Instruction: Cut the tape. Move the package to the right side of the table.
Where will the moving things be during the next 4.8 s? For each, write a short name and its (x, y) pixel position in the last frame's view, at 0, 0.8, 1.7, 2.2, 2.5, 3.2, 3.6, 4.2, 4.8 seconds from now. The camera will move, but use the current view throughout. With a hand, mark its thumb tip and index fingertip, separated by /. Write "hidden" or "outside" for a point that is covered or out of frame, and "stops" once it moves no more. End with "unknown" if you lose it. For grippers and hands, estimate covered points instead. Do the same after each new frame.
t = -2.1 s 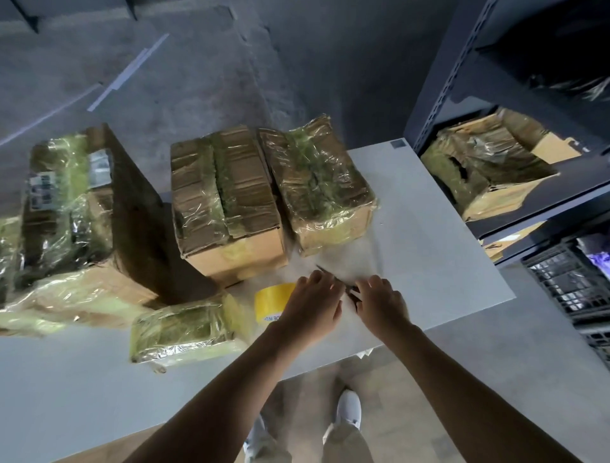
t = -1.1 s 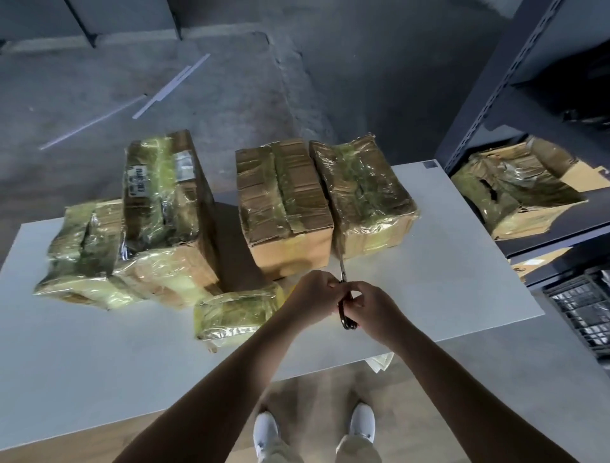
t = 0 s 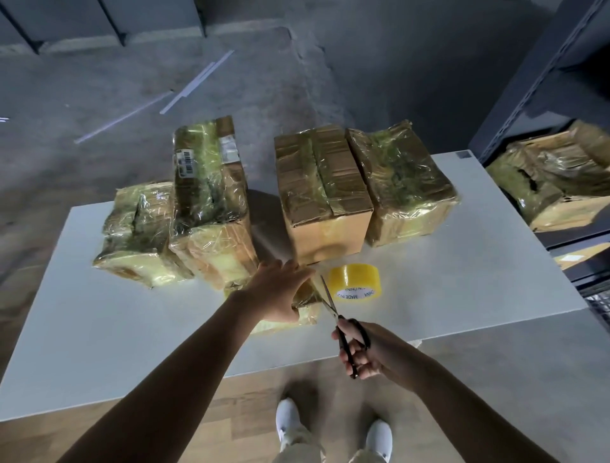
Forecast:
black-handled scissors: (338, 320) (325, 308) (330, 315) (335, 298) (366, 296) (429, 289) (422, 283) (427, 288) (427, 288)
small taped package: (274, 305) (273, 305) (271, 311) (262, 316) (264, 325) (305, 324) (334, 314) (364, 250) (367, 193)
left hand: (295, 313)/(316, 267) (294, 313)/(312, 271) (292, 317)/(313, 276) (284, 318)/(305, 273) (285, 322)/(300, 281) (329, 310)/(336, 274) (357, 299)/(359, 262) (367, 219)/(361, 176) (355, 212)/(339, 182)
right hand: (334, 322)/(332, 340) (319, 312)/(314, 324) (320, 328)/(325, 335) (333, 305)/(326, 317) (359, 314)/(365, 314) (433, 297)/(444, 302) (428, 288)/(435, 291) (384, 220)/(374, 216) (401, 165)/(394, 170)

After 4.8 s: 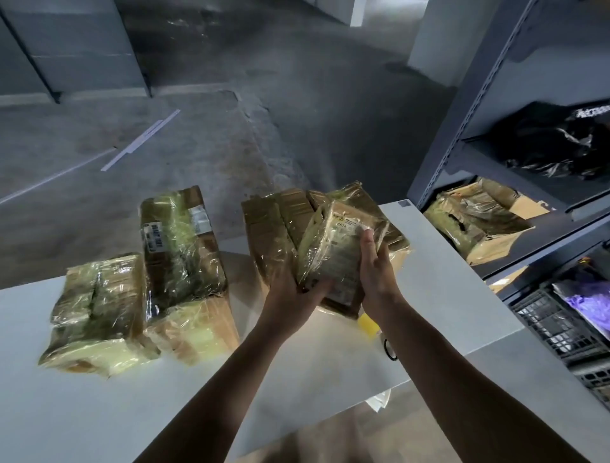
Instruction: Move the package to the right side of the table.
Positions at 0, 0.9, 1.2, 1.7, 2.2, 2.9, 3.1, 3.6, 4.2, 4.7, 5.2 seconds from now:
small taped package: (341, 256) (411, 201) (412, 211) (407, 210) (404, 220) stops
crumpled tape-covered cardboard box: (370, 210) (370, 210) (370, 210) (370, 210) (365, 223) (355, 208) (358, 233) (396, 279) (345, 344) (295, 353) (295, 341)
left hand: (335, 275)/(314, 247) (405, 190)/(393, 192) (416, 203)/(404, 203) (418, 200)/(416, 200) (354, 220)/(348, 212) (343, 216)/(310, 208) (340, 236)/(302, 228) (307, 244)/(278, 219) (262, 343)/(230, 339) (247, 356)/(218, 342) (314, 358)/(306, 335)
right hand: (366, 230)/(359, 231) (445, 191)/(439, 203) (439, 204)/(446, 209) (413, 218)/(420, 212) (380, 206)/(382, 218) (364, 205)/(390, 185) (368, 222)/(392, 200) (391, 255)/(398, 232) (335, 313)/(331, 287) (292, 332)/(282, 319) (297, 318)/(278, 286)

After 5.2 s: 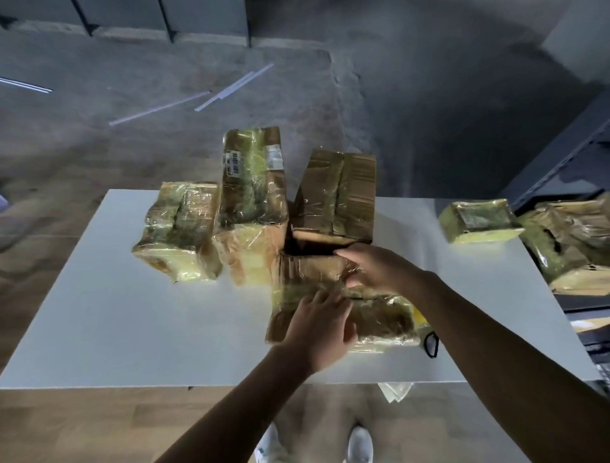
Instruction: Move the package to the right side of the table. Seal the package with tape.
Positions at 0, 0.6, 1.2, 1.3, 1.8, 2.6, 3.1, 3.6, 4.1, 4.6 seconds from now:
yellow tape roll: (419, 317) (419, 317) (428, 307) (431, 307) (441, 287) (383, 239) (376, 237) (374, 245) (368, 257) (358, 270)
left hand: (356, 323)/(352, 300) (426, 295)/(423, 285) (439, 292)/(437, 288) (438, 293)/(436, 289) (443, 295)/(438, 258) (375, 251)/(360, 222) (347, 240)/(348, 233) (342, 254)/(347, 257) (336, 269)/(342, 273) (326, 267)/(328, 278)
right hand: (346, 283)/(335, 248) (428, 274)/(418, 260) (442, 309)/(438, 282) (439, 319)/(435, 283) (457, 293)/(463, 235) (411, 251)/(429, 195) (384, 251)/(399, 195) (384, 261)/(395, 205) (380, 273)/(389, 232) (372, 291)/(367, 247)

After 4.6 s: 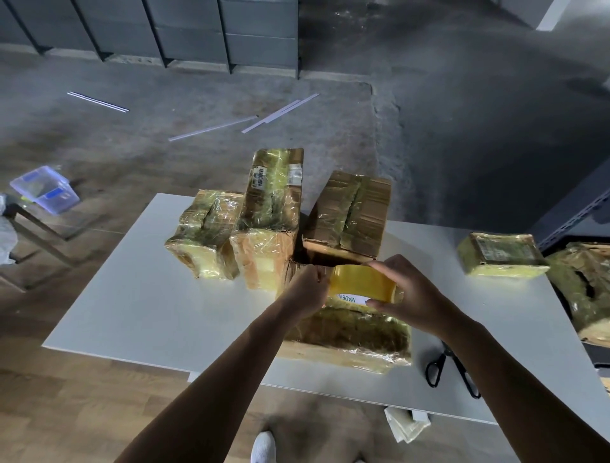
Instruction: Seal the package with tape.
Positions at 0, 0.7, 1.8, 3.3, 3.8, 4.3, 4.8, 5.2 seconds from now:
yellow tape roll: (361, 285) (348, 283) (322, 291) (342, 301) (338, 296) (352, 299) (387, 316) (390, 311)
left hand: (326, 276)/(327, 285) (315, 270)/(320, 281) (265, 283)/(261, 294) (265, 304)/(264, 315) (261, 297)/(255, 292) (292, 294)/(284, 282) (328, 311)/(312, 272) (335, 361)/(335, 278)
right hand: (365, 303)/(365, 260) (355, 300)/(352, 255) (330, 307)/(311, 263) (329, 304)/(316, 289) (329, 304)/(312, 277) (363, 310)/(341, 275) (376, 313)/(350, 288) (385, 314)/(357, 282)

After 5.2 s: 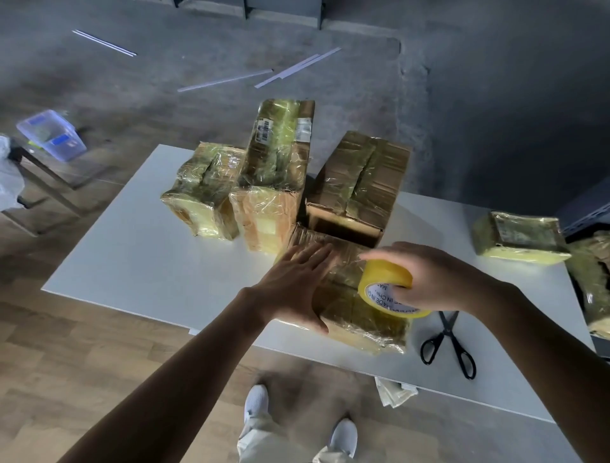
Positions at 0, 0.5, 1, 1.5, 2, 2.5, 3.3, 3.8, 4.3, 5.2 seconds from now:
yellow tape roll: (393, 287) (395, 288) (392, 295) (390, 295) (394, 294) (387, 293) (407, 293) (406, 293) (455, 293) (457, 327)
left hand: (328, 332)/(337, 247) (333, 326)/(335, 246) (333, 324)/(326, 273) (332, 326)/(322, 283) (338, 327)/(332, 285) (343, 329)/(339, 285) (350, 328)/(347, 299) (353, 323)/(357, 284) (355, 323)/(355, 279) (368, 312)/(383, 273)
right hand: (387, 290)/(360, 253) (382, 290)/(365, 258) (375, 292)/(354, 270) (370, 293)/(351, 272) (376, 306)/(375, 270) (382, 307)/(374, 276) (393, 304)/(397, 271) (404, 304)/(396, 269) (446, 290)/(425, 261) (443, 322)/(433, 302)

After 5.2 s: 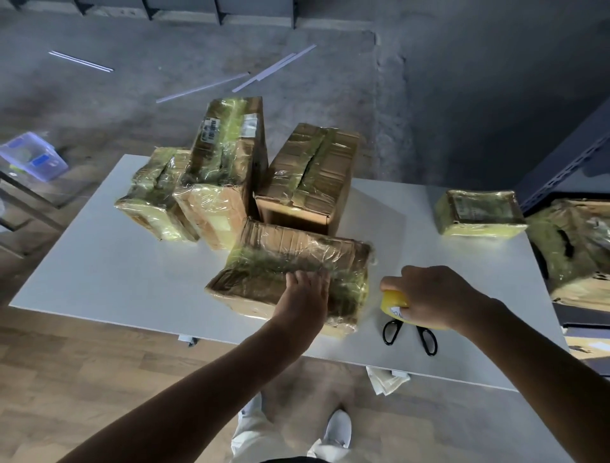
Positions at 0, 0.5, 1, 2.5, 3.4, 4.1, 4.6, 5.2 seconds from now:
yellow tape roll: (402, 304) (387, 306) (386, 260) (343, 259) (352, 265) (344, 267) (322, 264) (314, 262)
crumpled tape-covered cardboard box: (294, 275) (294, 275) (297, 263) (280, 268) (273, 268) (292, 277) (281, 275) (278, 275)
left hand: (316, 297)/(328, 257) (329, 310)/(324, 291) (315, 289)/(305, 254) (242, 291)/(239, 242) (284, 317)/(302, 253) (280, 288)/(273, 235) (262, 288)/(254, 252) (274, 297)/(275, 229)
right hand: (388, 299)/(379, 281) (376, 303)/(367, 283) (379, 264)/(360, 227) (334, 255)/(304, 231) (356, 267)/(334, 235) (347, 262)/(313, 234) (324, 256)/(292, 230) (314, 255)/(283, 225)

